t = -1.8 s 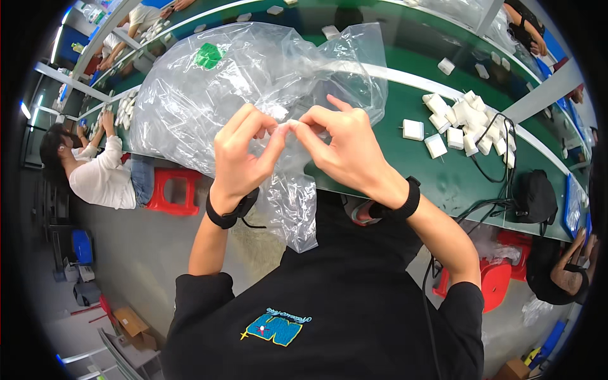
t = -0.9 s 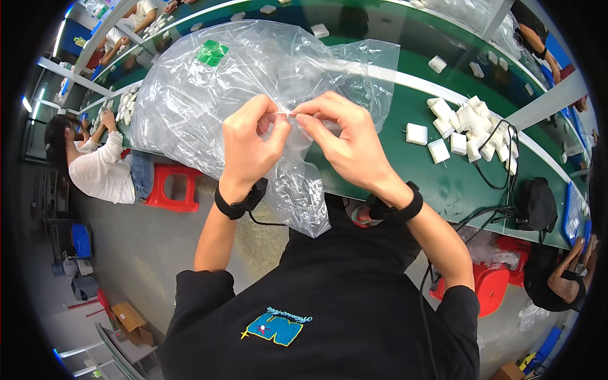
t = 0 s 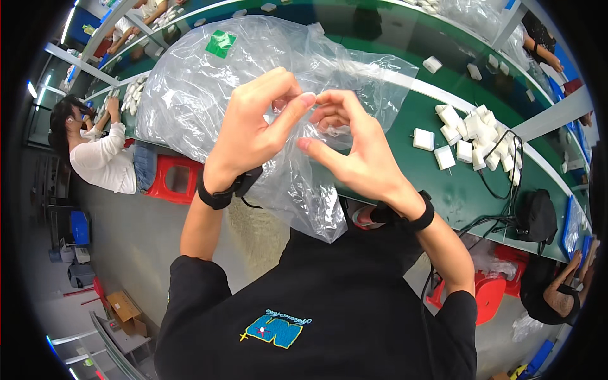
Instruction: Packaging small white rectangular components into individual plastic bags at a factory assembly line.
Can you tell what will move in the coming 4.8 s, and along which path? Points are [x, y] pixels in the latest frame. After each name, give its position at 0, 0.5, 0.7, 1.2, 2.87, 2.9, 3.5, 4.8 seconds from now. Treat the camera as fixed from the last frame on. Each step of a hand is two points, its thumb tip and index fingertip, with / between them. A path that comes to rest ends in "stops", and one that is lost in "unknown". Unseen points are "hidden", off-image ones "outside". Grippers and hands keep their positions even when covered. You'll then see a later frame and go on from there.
large clear plastic bag: [249, 95] [264, 106] [265, 107] [267, 107] [236, 97] [237, 98] [231, 93] [265, 90]
left hand: [308, 94]/[293, 100] [289, 72]/[262, 93] [277, 62]/[249, 84] [219, 114]/[201, 93] [268, 222]/[228, 198] [307, 250]/[284, 219] [316, 158]/[302, 115] [364, 158]/[364, 123]
right hand: [306, 133]/[320, 112] [313, 171]/[325, 170] [319, 195]/[329, 193] [338, 112]/[349, 93] [260, 102]/[258, 66] [260, 101]/[257, 66] [307, 81]/[302, 52] [384, 142]/[388, 102]

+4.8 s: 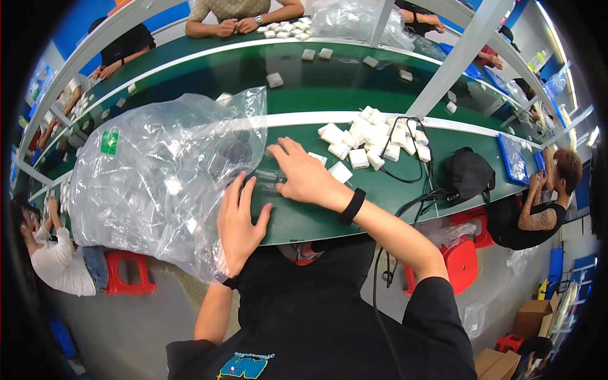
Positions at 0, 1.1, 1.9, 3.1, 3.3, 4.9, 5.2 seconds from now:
handful of clear plastic cases: [268, 178] [285, 162] stops
clear plastic case: hidden [309, 220] [293, 209] [306, 249] [300, 256] hidden hidden
white rectangular component: [340, 172] [340, 173] [433, 301] [323, 223] [317, 229] hidden hidden
black cable: [404, 180] [404, 180] [404, 180] [404, 180] [395, 176] [199, 286] [183, 285]
left hand: [266, 207]/[253, 177] [317, 230]/[313, 206] [305, 216]/[301, 197] [312, 269]/[321, 237] [305, 277]/[315, 244] unknown
right hand: [281, 185]/[272, 147] [341, 183]/[353, 177] [436, 304]/[440, 291] [411, 133]/[416, 116] [409, 132]/[400, 117] [292, 304]/[286, 264] [271, 300]/[260, 260]

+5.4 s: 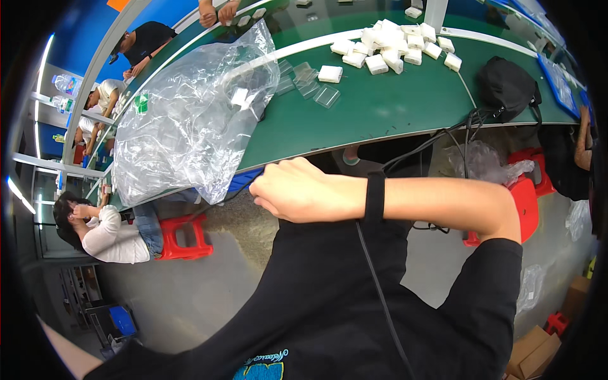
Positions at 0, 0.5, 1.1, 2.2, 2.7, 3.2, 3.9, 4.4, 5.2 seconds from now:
clear plastic case: hidden hidden [337, 183] [325, 134] [323, 135] [322, 140] [322, 146] stops
white rectangular component: hidden hidden [351, 152] [352, 120] [349, 128] [345, 134] [342, 139] [339, 142] [330, 143]
black cable: [223, 200] [218, 218] hidden hidden hidden hidden hidden hidden hidden
right hand: [266, 207]/[276, 196] [354, 126]/[355, 120] [377, 162]/[379, 137] [346, 123]/[344, 121] [342, 134]/[343, 131] [338, 139]/[342, 135] [337, 137]/[340, 134] [341, 141]/[338, 133] [336, 144]/[338, 136]

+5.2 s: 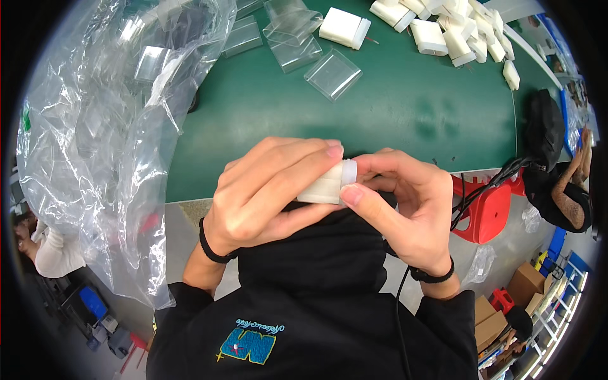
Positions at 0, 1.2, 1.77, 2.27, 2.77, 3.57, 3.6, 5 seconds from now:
clear plastic case: [315, 185] [321, 181] [294, 163] [312, 174] [315, 178] [307, 170] [308, 171] hidden
white rectangular component: [329, 181] [330, 175] [308, 166] [325, 169] [324, 173] [317, 165] [320, 163] [312, 174]
left hand: [336, 189]/[333, 147] [333, 187]/[336, 141] [325, 210]/[302, 102] [334, 207]/[310, 127] [337, 201]/[318, 140] [331, 192]/[317, 133] [331, 188]/[320, 132] unknown
right hand: [345, 195]/[346, 168] [344, 172]/[344, 158] [355, 193]/[359, 147] [347, 177]/[351, 129] [351, 170]/[352, 147] [341, 177]/[340, 143] [341, 175]/[340, 143] [333, 204]/[323, 142]

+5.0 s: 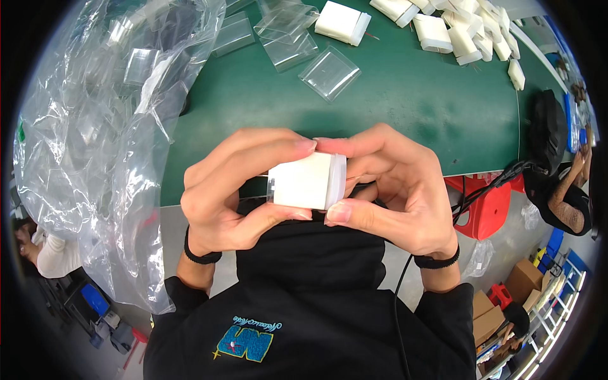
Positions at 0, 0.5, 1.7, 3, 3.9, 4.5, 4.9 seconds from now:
clear plastic case: hidden [306, 181] [393, 62] hidden hidden hidden hidden
white rectangular component: [309, 180] [317, 181] [404, 61] hidden hidden hidden hidden
clear plastic case: [329, 73] [329, 73] [319, 80] [327, 135] [313, 169] [317, 183] [320, 187]
white rectangular component: hidden hidden hidden outside [369, 169] [363, 186] [363, 190]
right hand: [331, 212]/[321, 146] [341, 193]/[327, 142] [433, 62]/[422, 54] outside [354, 187]/[356, 157] [363, 190]/[366, 173] [376, 180]/[376, 165]

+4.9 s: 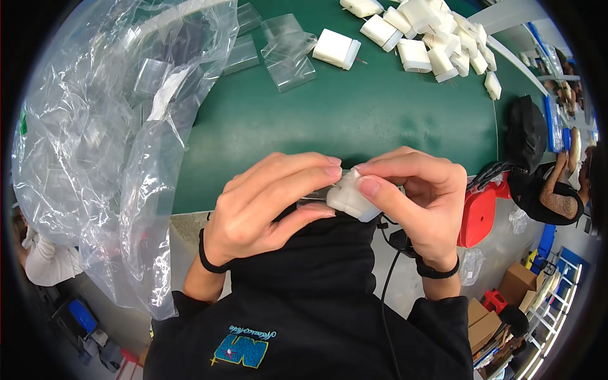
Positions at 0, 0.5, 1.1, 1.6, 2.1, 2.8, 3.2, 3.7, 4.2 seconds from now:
clear plastic case: [315, 194] [313, 198] [319, 193] [320, 204] [305, 193] [309, 189] [312, 195] [314, 195] [299, 189]
white rectangular component: [354, 195] [355, 199] [330, 189] [330, 202] [316, 192] [320, 185] [320, 193] [322, 193] [309, 188]
left hand: [332, 212]/[330, 167] [333, 216]/[326, 170] [333, 212]/[329, 162] [327, 211]/[334, 175] [327, 222]/[318, 159] [327, 216]/[308, 156] [335, 224]/[311, 160] [333, 220]/[316, 159] [321, 219]/[298, 151]
right hand: [365, 185]/[364, 172] [362, 195]/[363, 166] [355, 197]/[351, 173] [354, 208]/[349, 178] [353, 207]/[345, 172] [339, 198]/[342, 156] [349, 191]/[349, 167] [347, 192]/[349, 174] [339, 200]/[332, 167]

